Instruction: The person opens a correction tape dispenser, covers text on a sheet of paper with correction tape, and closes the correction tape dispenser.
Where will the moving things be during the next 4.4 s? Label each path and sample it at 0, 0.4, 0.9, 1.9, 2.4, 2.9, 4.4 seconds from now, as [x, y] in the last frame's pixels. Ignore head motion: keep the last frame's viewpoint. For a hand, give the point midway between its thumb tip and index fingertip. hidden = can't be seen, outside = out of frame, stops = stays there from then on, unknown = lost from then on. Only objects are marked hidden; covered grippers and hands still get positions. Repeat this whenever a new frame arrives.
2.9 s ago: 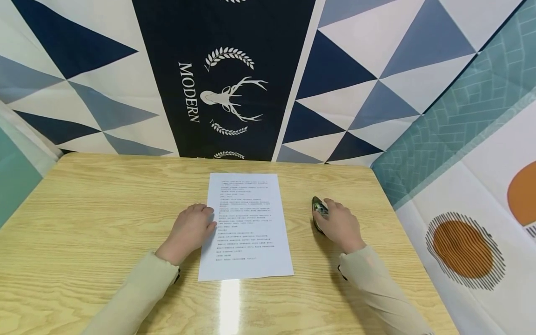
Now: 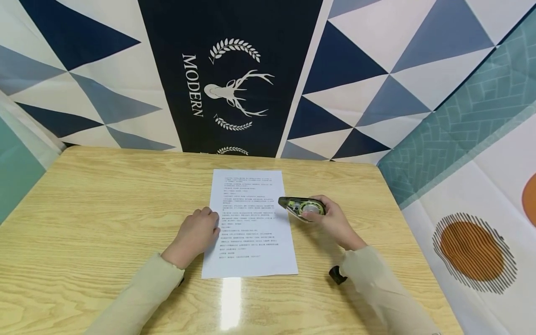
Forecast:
green and black correction tape dispenser: [304, 207] [295, 207] [282, 206] [264, 205] [260, 205] [259, 204] [268, 203]
small dark dispenser cap: [283, 201] [274, 202] [260, 205] [241, 206] [236, 207] [235, 204] [223, 202]
left hand: [225, 226] [229, 218] [235, 211] [249, 206] [251, 209] [250, 207] [237, 205]
right hand: [314, 207] [304, 207] [290, 205] [271, 204] [267, 205] [267, 204] [275, 202]

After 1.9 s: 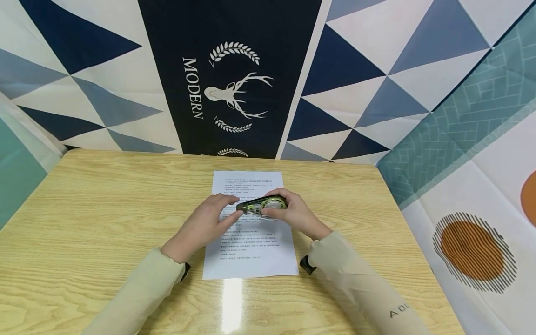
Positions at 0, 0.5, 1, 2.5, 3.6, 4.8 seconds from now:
green and black correction tape dispenser: [264, 206] [260, 206] [259, 205] [268, 204] [279, 206] [282, 209]
small dark dispenser cap: [241, 207] [237, 208] [235, 205] [224, 203] [178, 215] [175, 219]
left hand: [249, 207] [251, 210] [251, 208] [237, 206] [191, 216] [187, 221]
right hand: [272, 205] [267, 206] [268, 205] [275, 203] [286, 205] [289, 208]

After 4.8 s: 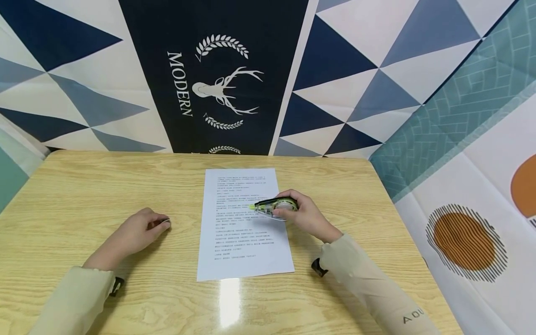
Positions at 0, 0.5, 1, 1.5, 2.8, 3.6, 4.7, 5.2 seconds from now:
green and black correction tape dispenser: [276, 207] [276, 208] [276, 208] [276, 207] [268, 209] [257, 210] [247, 211] [244, 211]
left hand: [178, 222] [178, 222] [176, 223] [177, 216] [221, 220] [224, 225] stops
right hand: [283, 205] [282, 207] [283, 207] [283, 206] [275, 207] [264, 209] [254, 213] [252, 212]

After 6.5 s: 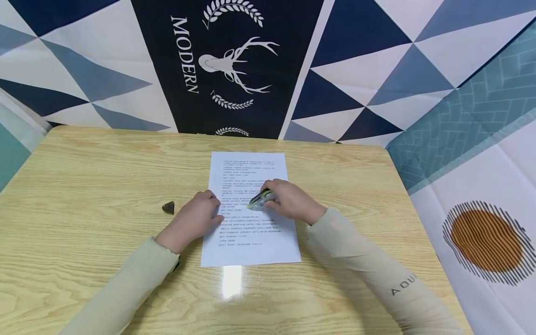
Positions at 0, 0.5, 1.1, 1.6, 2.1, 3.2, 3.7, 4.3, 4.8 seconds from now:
green and black correction tape dispenser: [262, 198] [263, 198] [263, 198] [265, 197] [270, 199] [254, 233] [243, 232] [234, 235] [234, 236]
left hand: [229, 214] [229, 213] [229, 214] [228, 213] [228, 214] [225, 237] stops
right hand: [270, 199] [272, 200] [272, 199] [274, 199] [278, 200] [262, 234] [249, 234] [242, 236] [242, 237]

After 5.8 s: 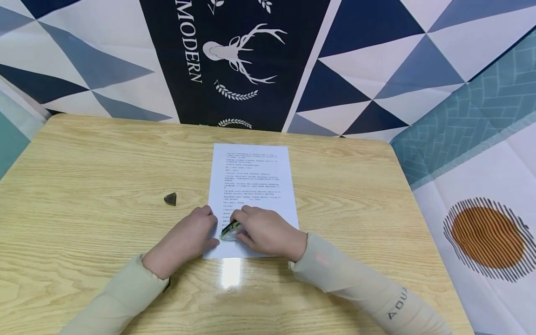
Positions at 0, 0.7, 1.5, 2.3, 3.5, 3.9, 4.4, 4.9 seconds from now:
green and black correction tape dispenser: [234, 229] [238, 229] [248, 229] [259, 229] [263, 228] [264, 227] [266, 224] [274, 219]
right hand: [243, 230] [249, 229] [259, 230] [269, 231] [271, 231] [273, 229] [276, 226] [282, 220]

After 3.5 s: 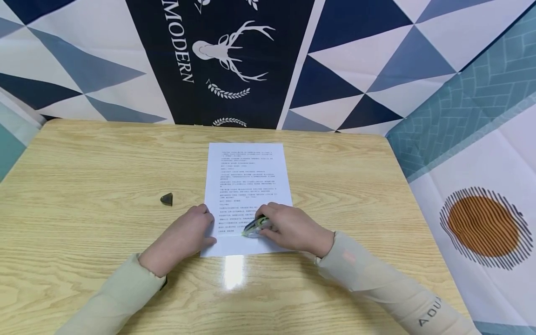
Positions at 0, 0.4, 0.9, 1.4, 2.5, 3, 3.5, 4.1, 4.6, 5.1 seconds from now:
green and black correction tape dispenser: [258, 225] [259, 224] [261, 221] [269, 215] [269, 213] [274, 211] [276, 210] [275, 208] stops
small dark dispenser cap: [167, 199] [167, 199] [167, 199] [167, 199] [168, 198] [166, 199] [166, 200] [171, 199] [187, 199] [202, 201]
left hand: [220, 235] [219, 234] [220, 233] [221, 230] [180, 209] [174, 201] [176, 202] [180, 201] [197, 202] [211, 203]
right hand: [266, 227] [268, 226] [271, 223] [277, 216] [278, 211] [281, 209] [282, 209] [282, 207] [284, 202] [283, 200]

